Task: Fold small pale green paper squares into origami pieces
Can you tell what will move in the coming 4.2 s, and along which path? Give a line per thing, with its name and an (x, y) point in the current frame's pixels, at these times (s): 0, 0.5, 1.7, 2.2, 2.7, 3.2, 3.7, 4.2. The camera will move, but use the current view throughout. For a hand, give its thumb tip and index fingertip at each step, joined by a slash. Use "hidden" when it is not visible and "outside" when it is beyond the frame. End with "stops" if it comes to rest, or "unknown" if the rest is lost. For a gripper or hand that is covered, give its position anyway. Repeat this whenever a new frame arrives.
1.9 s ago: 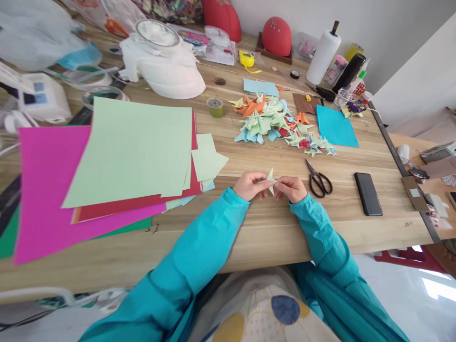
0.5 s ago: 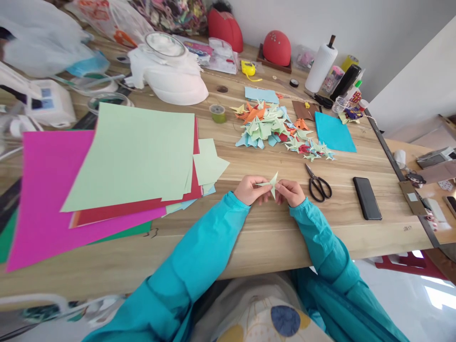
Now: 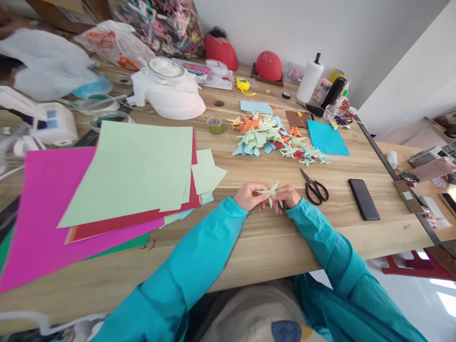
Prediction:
left hand: (274, 196)/(270, 199) (272, 196)/(269, 200) (272, 192)/(265, 196) (268, 184)/(265, 192) (259, 177)/(258, 183) (269, 185)/(267, 186) (271, 190)/(268, 183) (270, 192)/(268, 185)
right hand: (270, 195)/(272, 204) (269, 198)/(272, 206) (269, 193)/(273, 204) (271, 192)/(274, 202) (271, 188)/(282, 200) (263, 202)/(272, 202) (272, 186)/(276, 189) (271, 190)/(271, 190)

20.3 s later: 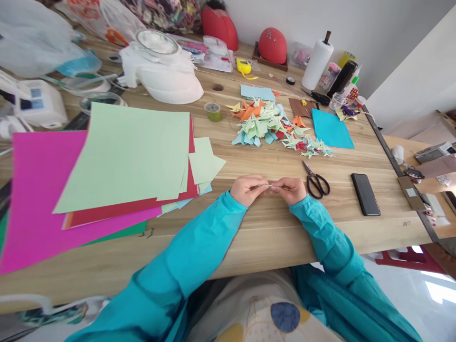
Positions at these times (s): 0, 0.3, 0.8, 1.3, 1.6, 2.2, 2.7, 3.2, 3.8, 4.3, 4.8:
right hand: (270, 190)/(270, 189) (271, 189)/(270, 185) (271, 188)/(271, 185) (272, 186)/(272, 180) (271, 189)/(269, 183) (272, 187)/(271, 183) (274, 185)/(271, 189) (272, 187)/(271, 184) (272, 185)/(272, 187) (269, 190)/(270, 188) (271, 190)/(271, 193)

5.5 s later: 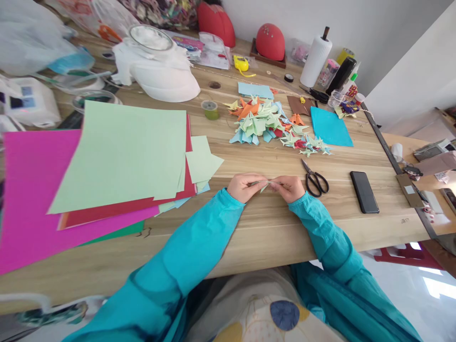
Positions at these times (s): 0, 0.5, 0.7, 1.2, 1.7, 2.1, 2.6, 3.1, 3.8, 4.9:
right hand: (270, 186)/(267, 187) (270, 186)/(269, 188) (271, 185)/(270, 189) (272, 179)/(273, 187) (271, 183)/(273, 187) (273, 178)/(274, 188) (275, 178)/(276, 186) (271, 184)/(270, 185) (270, 186)/(269, 189) (278, 177)/(279, 183)

